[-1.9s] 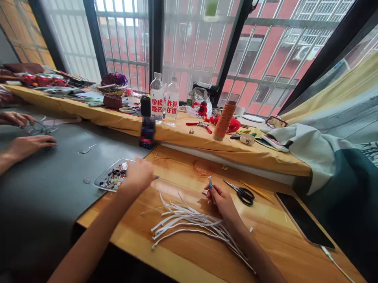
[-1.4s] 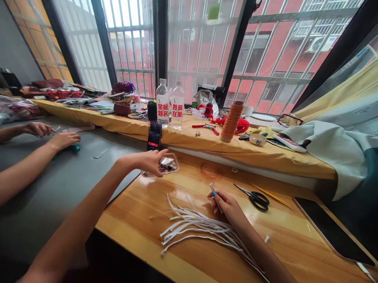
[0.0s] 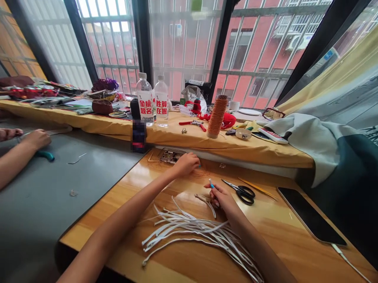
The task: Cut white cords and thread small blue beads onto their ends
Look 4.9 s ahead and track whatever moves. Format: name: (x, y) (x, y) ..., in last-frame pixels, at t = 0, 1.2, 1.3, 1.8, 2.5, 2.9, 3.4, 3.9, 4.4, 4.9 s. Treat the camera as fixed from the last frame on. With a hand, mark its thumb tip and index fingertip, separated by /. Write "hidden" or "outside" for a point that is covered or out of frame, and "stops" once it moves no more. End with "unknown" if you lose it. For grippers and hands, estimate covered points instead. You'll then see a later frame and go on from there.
short white cord: (211, 183) (213, 183) (211, 182) (213, 182) (215, 183) (217, 183) (217, 183) (215, 181) (213, 181) (216, 177)
left hand: (198, 166)/(198, 167) (187, 117)/(186, 117) (204, 135)/(203, 134) (215, 176)/(216, 177) (216, 179)/(217, 179) (218, 184)/(223, 181) (216, 182)/(220, 183) (215, 180)/(218, 180) (213, 178)/(218, 181) (216, 181)/(220, 174)
right hand: (208, 187)/(206, 187) (210, 185)/(208, 184) (209, 185)/(207, 186) (213, 183)/(212, 185) (215, 182)/(212, 186) (217, 183)/(216, 189) (217, 186)/(216, 188) (219, 182)/(214, 186) (216, 183)/(212, 186) (219, 182)/(217, 184)

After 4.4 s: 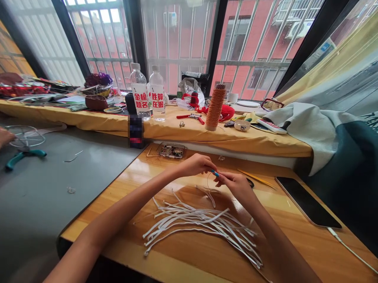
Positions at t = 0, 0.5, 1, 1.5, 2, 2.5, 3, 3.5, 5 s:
short white cord: (213, 172) (216, 168) (217, 169) (216, 169) (214, 171) (206, 179) (223, 182) (214, 174) (217, 168)
left hand: (212, 170)/(217, 172) (215, 172)/(220, 165) (221, 174)/(226, 165) (218, 176)/(222, 173) (213, 179)/(221, 172) (202, 174)/(206, 170) (220, 178)/(218, 179) (209, 174)/(210, 175) (215, 175)/(215, 177)
right hand: (216, 174)/(212, 177) (219, 173)/(217, 175) (220, 172)/(218, 179) (219, 172)/(218, 179) (217, 174)/(216, 178) (210, 182)/(207, 187) (220, 176)/(221, 182) (220, 176)/(217, 181) (223, 171)/(219, 174)

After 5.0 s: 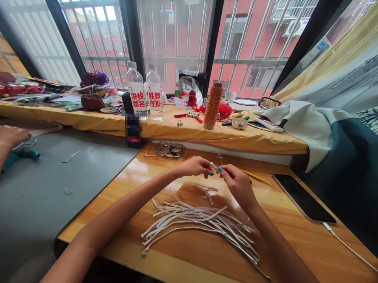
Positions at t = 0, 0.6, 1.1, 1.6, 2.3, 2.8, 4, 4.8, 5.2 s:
short white cord: (215, 167) (217, 165) (210, 178) (221, 164) (221, 162) (220, 164) (215, 164) (221, 177) (219, 170)
left hand: (212, 174)/(213, 175) (214, 174)/(214, 177) (204, 172)/(205, 175) (218, 169)/(219, 163) (217, 169)/(219, 167) (213, 171)/(217, 174) (211, 165)/(209, 170) (216, 176)/(219, 178) (216, 171)/(219, 173)
right hand: (221, 169)/(217, 173) (223, 167)/(219, 171) (214, 177)/(211, 184) (226, 166)/(221, 169) (223, 167)/(220, 170) (220, 170)/(219, 176) (214, 181)/(211, 187) (220, 175)/(219, 183) (224, 163)/(219, 170)

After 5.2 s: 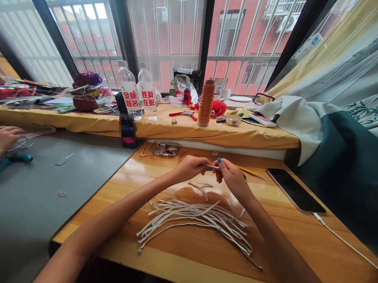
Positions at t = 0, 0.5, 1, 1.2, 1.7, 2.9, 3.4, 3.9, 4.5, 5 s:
short white cord: (213, 167) (213, 165) (213, 158) (210, 161) (212, 171) (206, 166) (209, 165) (211, 169) (207, 169) (217, 170)
left hand: (210, 167)/(213, 169) (209, 166)/(210, 169) (210, 160)/(209, 166) (203, 161)/(203, 166) (205, 171)/(210, 169) (212, 170)/(208, 174) (212, 168)/(210, 173) (208, 167)/(212, 168) (205, 173)/(205, 178) (204, 178)/(206, 180)
right hand: (218, 159)/(213, 166) (225, 156)/(212, 165) (211, 167)/(206, 162) (206, 172)/(202, 176) (214, 167)/(210, 170) (211, 168)/(209, 170) (213, 164)/(215, 167) (210, 169)/(208, 165) (210, 173)/(207, 170) (215, 167)/(214, 168)

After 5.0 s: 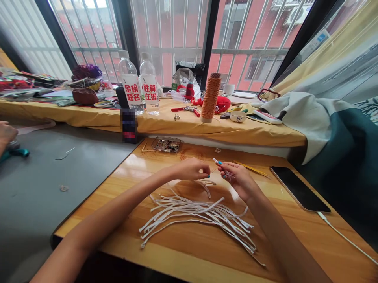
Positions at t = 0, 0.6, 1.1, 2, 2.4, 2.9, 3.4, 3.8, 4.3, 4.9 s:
short white cord: (221, 167) (224, 166) (223, 166) (220, 168) (219, 169) (213, 161) (213, 165) (212, 164) (213, 164) (222, 164)
left hand: (207, 175)/(209, 177) (207, 170)/(210, 167) (208, 177)/(208, 174) (208, 175)/(209, 169) (209, 179)/(209, 176) (208, 157)/(209, 161) (207, 158)/(206, 159) (211, 163)/(210, 163) (208, 165)/(211, 162) (205, 151)/(202, 167)

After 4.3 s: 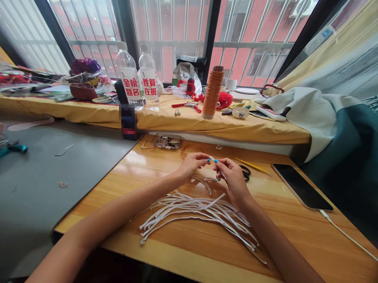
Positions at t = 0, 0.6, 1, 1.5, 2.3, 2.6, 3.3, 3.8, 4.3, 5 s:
short white cord: (214, 161) (224, 161) (222, 161) (218, 158) (215, 159) stops
left hand: (209, 162)/(213, 159) (207, 148)/(203, 164) (213, 160)/(213, 160) (213, 164)/(211, 167) (210, 162)/(213, 160) (213, 167)/(214, 161) (210, 166)/(214, 165) (212, 166)/(216, 165) (213, 168)/(216, 165) (215, 165)/(217, 163)
right hand: (216, 161)/(216, 164) (223, 159)/(224, 161) (221, 159)/(223, 161) (220, 160)/(219, 162) (217, 160)/(216, 163) (217, 161)/(216, 163) (217, 160)/(216, 162) (216, 161)/(215, 163) (217, 161)/(216, 162) (219, 160)/(217, 159)

